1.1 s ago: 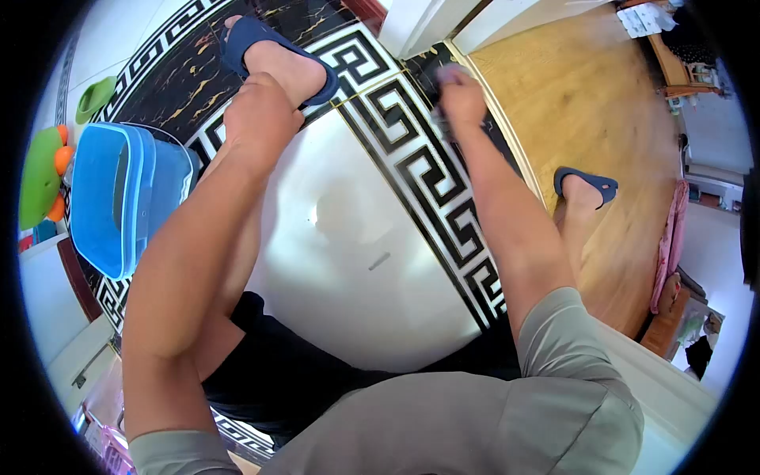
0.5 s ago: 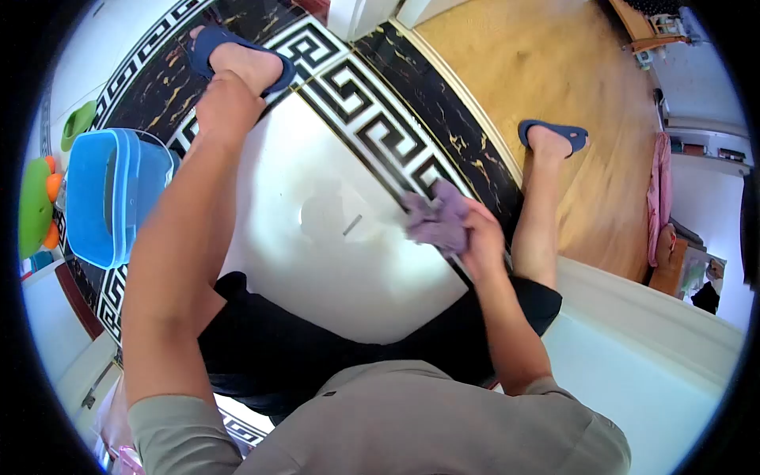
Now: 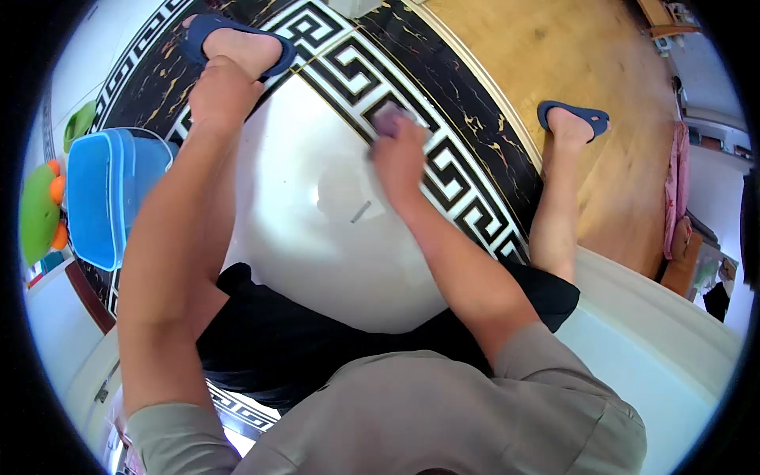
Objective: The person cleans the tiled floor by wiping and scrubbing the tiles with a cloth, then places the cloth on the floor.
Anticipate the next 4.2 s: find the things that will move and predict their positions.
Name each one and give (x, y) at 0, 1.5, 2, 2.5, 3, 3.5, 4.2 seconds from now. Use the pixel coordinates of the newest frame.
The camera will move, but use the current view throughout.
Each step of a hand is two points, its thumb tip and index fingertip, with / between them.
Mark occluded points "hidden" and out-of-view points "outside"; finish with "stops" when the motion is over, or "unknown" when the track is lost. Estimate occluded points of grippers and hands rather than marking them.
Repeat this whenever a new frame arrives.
purple cloth: (391, 122) (499, 247) (466, 191) (378, 261) (445, 241) (384, 274) (401, 296)
left hand: (253, 80)/(217, 71) (254, 89)/(216, 74) (258, 87)/(215, 75) (260, 86)/(216, 77) (229, 111)/(216, 79) (243, 102)/(211, 75) (421, 233)/(411, 183)
right hand: (384, 139)/(392, 123) (504, 243)/(509, 233) (463, 197)/(471, 186) (396, 267)/(399, 232) (443, 246)/(449, 231) (389, 288)/(382, 269) (405, 304)/(401, 282)

